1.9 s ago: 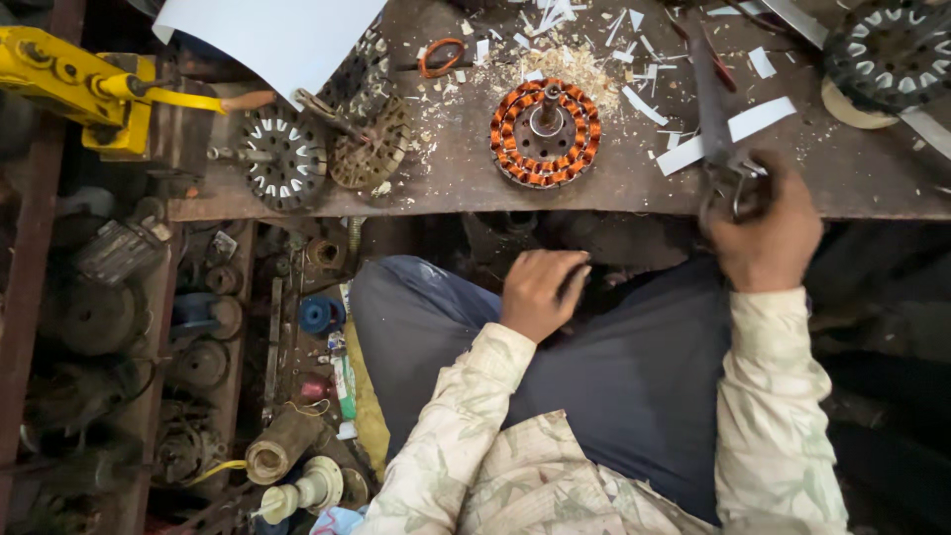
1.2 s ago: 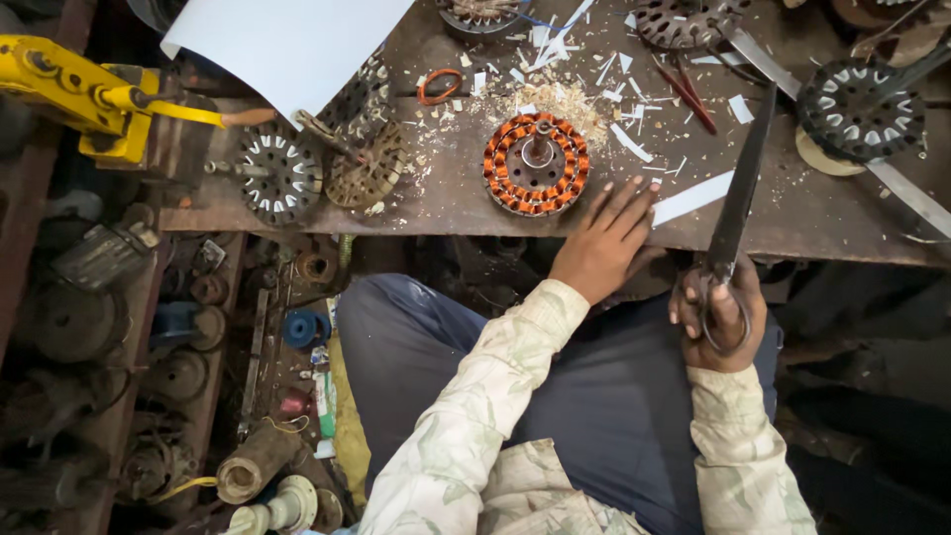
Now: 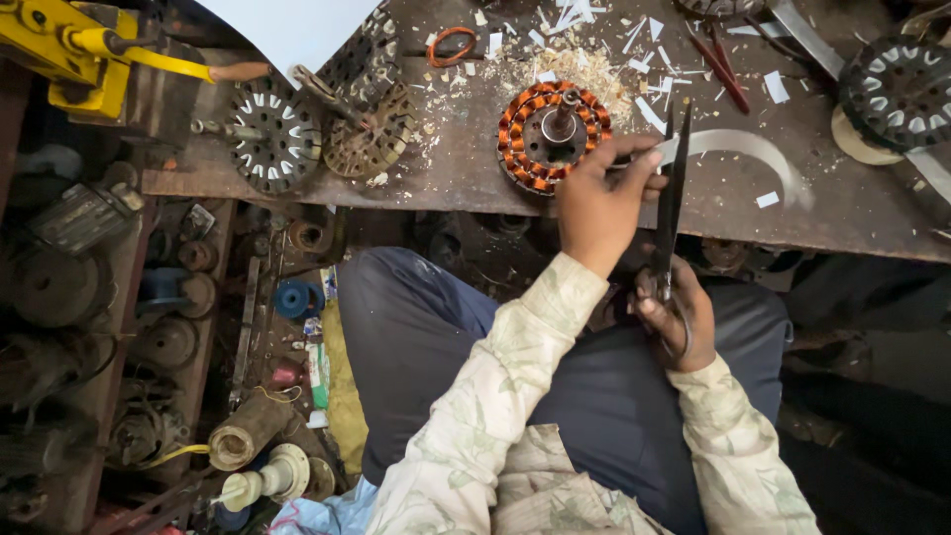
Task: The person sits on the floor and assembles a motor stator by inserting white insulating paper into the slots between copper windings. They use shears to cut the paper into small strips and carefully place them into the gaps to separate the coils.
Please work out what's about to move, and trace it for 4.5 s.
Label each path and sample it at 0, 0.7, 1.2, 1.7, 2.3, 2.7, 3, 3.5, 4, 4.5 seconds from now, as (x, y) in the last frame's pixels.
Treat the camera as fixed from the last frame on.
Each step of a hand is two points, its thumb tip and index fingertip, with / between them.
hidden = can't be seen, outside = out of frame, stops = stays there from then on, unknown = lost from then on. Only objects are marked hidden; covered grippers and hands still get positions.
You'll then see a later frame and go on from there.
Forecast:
large metal shears: (669, 230) (663, 227) (669, 230) (661, 227) (661, 227) (670, 231) (663, 233) (656, 232) (692, 220) (645, 297)
long white insulating paper strip: (728, 141) (741, 140) (756, 132) (699, 171) stops
small white paper piece: hidden hidden hidden (644, 146) (644, 150) (646, 147) (646, 143) (642, 144) (584, 275) (625, 224)
left hand: (654, 153)/(655, 139) (641, 159)/(637, 147) (646, 158)/(641, 143) (639, 156)/(635, 140) (636, 157)/(633, 139) (636, 157)/(630, 141) (641, 155)/(626, 128) (639, 157)/(629, 132) (580, 272)/(585, 255) (618, 239)/(609, 215)
right hand: (643, 303)/(647, 249) (654, 302)/(640, 250) (655, 303)/(643, 244) (639, 300)/(637, 249) (651, 310)/(636, 252) (655, 315)/(641, 253) (642, 312)/(635, 250) (632, 308)/(636, 262) (664, 276)/(716, 239) (662, 391)/(630, 312)

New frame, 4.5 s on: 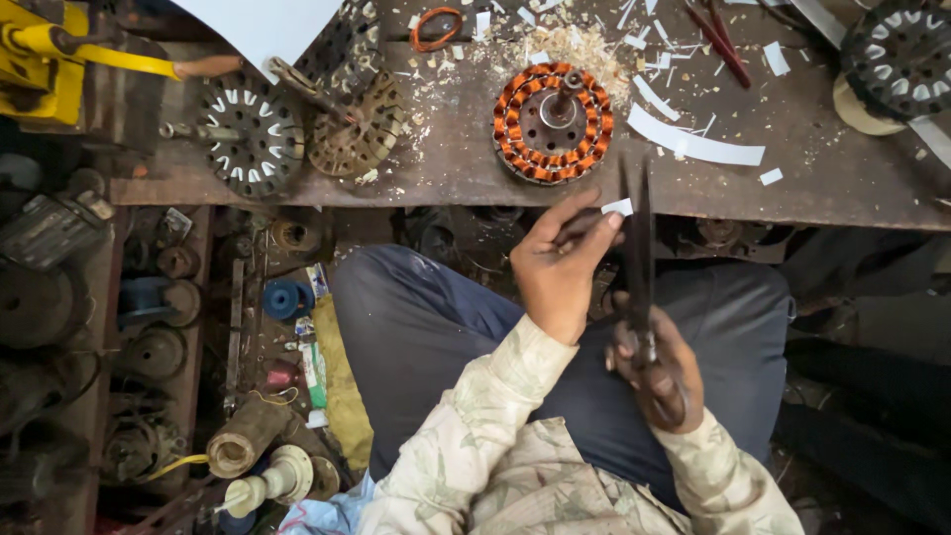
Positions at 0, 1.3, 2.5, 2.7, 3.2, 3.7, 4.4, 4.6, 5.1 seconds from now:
large metal shears: (640, 282) (633, 275) (687, 133) stops
small white paper piece: (617, 208) (611, 205) (609, 285) (603, 276) (605, 268) (592, 275) stops
left hand: (609, 224)/(599, 199) (606, 217)/(600, 195) (600, 287)/(597, 278) (593, 281)/(591, 272) (502, 219)/(489, 200) (544, 188)/(470, 125) (549, 192)/(472, 120) (547, 194)/(469, 121) (553, 204)/(462, 106)
right hand: (662, 375)/(625, 296) (618, 361)/(615, 300) (698, 194)/(715, 157) (636, 259)/(643, 235) (610, 273)/(616, 261) (598, 280)/(605, 268) (593, 283)/(597, 270) stops

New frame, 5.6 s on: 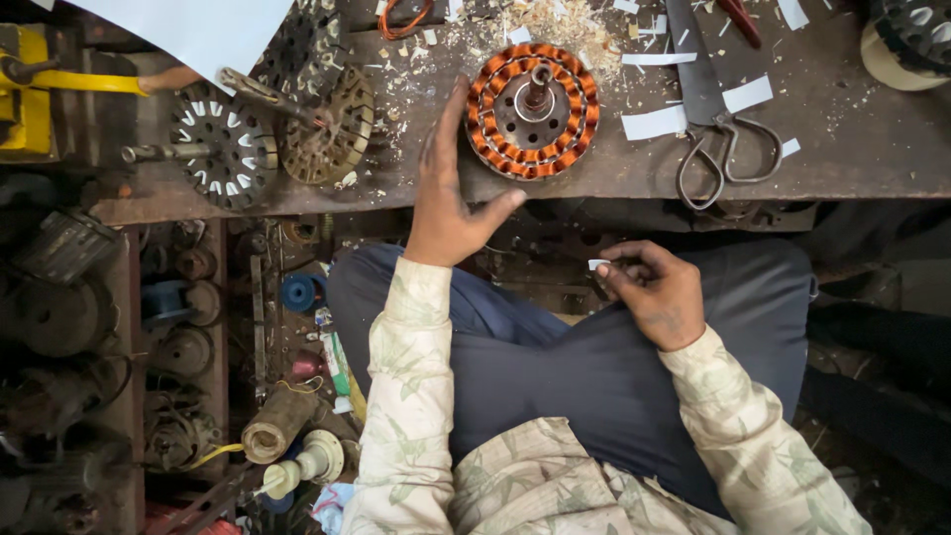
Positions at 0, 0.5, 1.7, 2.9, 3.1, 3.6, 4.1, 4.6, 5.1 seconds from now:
copper-wound motor stator: (532, 111) (530, 112) (547, 115) stops
left hand: (525, 195)/(456, 93) (524, 155)/(521, 126) (586, 185)/(558, 130) (579, 188)/(556, 157) (582, 190)/(551, 162) (581, 192)/(555, 153) (580, 193)/(555, 154) (581, 194)/(551, 153) (582, 181)/(547, 150)
right hand: (604, 269)/(606, 256) (604, 269)/(607, 255) (607, 168)/(615, 161) (601, 166)/(599, 157) (602, 164)/(597, 152) (612, 157)/(618, 152) (610, 160)/(619, 159) (607, 159)/(619, 152) (586, 185)/(596, 177)

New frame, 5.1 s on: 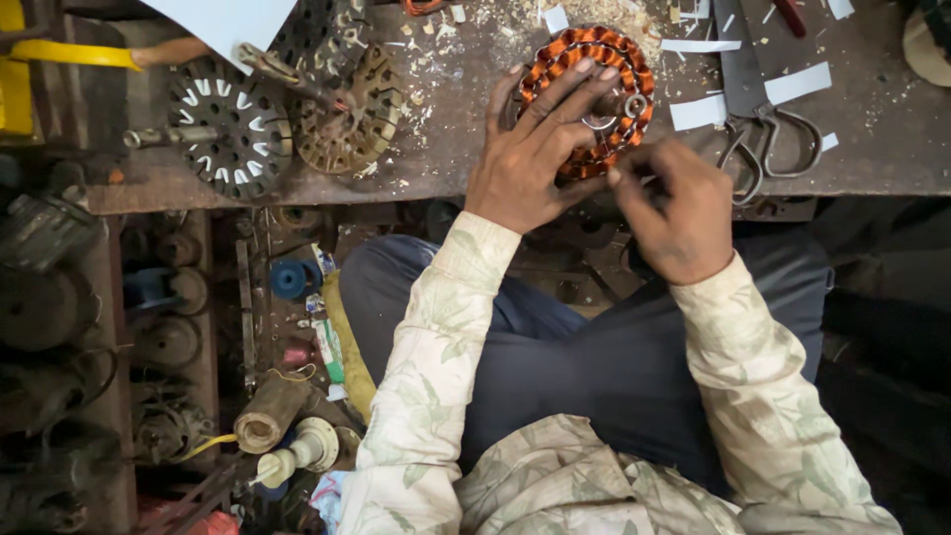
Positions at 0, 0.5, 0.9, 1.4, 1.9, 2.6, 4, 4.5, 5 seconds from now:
copper-wound motor stator: (585, 104) (580, 102) (587, 94) (591, 93) (593, 89) (601, 90) (598, 95) (599, 87) (601, 86)
left hand: (614, 172)/(583, 139) (611, 183)/(579, 138) (609, 176)/(575, 139) (611, 168)/(573, 137) (608, 162)/(570, 131) (599, 155)/(562, 112) (547, 85)/(536, 51) (562, 89)/(575, 47) (546, 80)/(553, 42)
right hand: (621, 178)/(631, 169) (666, 146)/(652, 151) (710, 132)/(697, 118) (654, 161)/(658, 136) (654, 159)/(654, 126) (616, 251)/(619, 216) (605, 253)/(605, 225) (601, 249)/(598, 226) (597, 250)/(596, 226)

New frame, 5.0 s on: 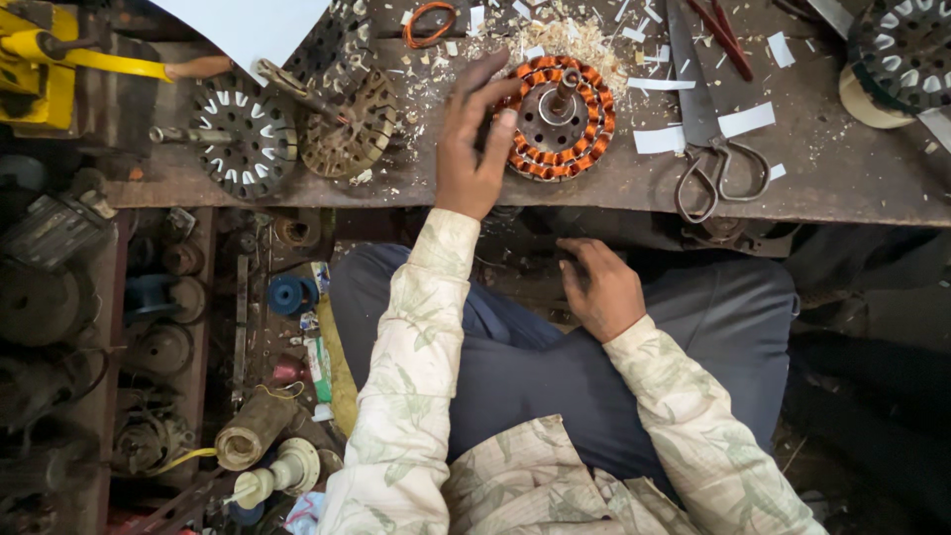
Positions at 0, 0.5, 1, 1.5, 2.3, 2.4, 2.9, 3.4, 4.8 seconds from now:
copper-wound motor stator: (556, 119) (555, 119) (552, 113) (549, 119) (544, 136) (546, 138) (536, 139) (516, 129) (506, 305)
left hand: (511, 113)/(517, 84) (499, 109)/(486, 58) (503, 111)/(479, 39) (566, 204)/(470, 125) (558, 96)/(568, 62) (563, 112)/(580, 62) (564, 106)/(535, 84) (526, 52)/(532, 66) (399, 263)/(427, 309)
right hand: (563, 265)/(562, 243) (563, 264)/(560, 244) (563, 265)/(560, 244) (561, 267)/(560, 246) (563, 265)/(561, 244) (564, 265)/(562, 244) (563, 264)/(561, 245) (562, 265)/(562, 245) (547, 325)/(551, 308)

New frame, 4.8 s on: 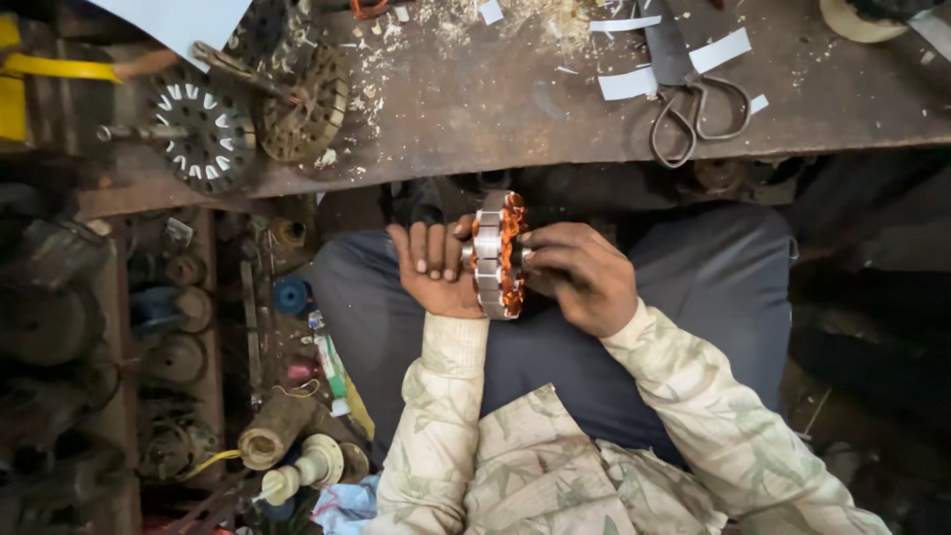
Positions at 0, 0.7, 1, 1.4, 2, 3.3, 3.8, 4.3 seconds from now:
copper-wound motor stator: (498, 256) (535, 260) (553, 264) (538, 264) (545, 267) (535, 262) (540, 267) (540, 242)
left hand: (387, 226)/(419, 268) (426, 217)/(466, 209) (490, 224)/(513, 193) (473, 218)/(538, 193) (480, 215)/(552, 200) (478, 219)/(550, 211) (481, 222)/(558, 213) (488, 210)/(547, 186)
right hand: (538, 268)/(540, 249) (583, 215)/(536, 207) (598, 226)/(558, 218) (587, 223)/(589, 203) (562, 263)/(553, 242) (541, 258)/(519, 231) (572, 267)/(532, 237) (617, 240)/(603, 197)

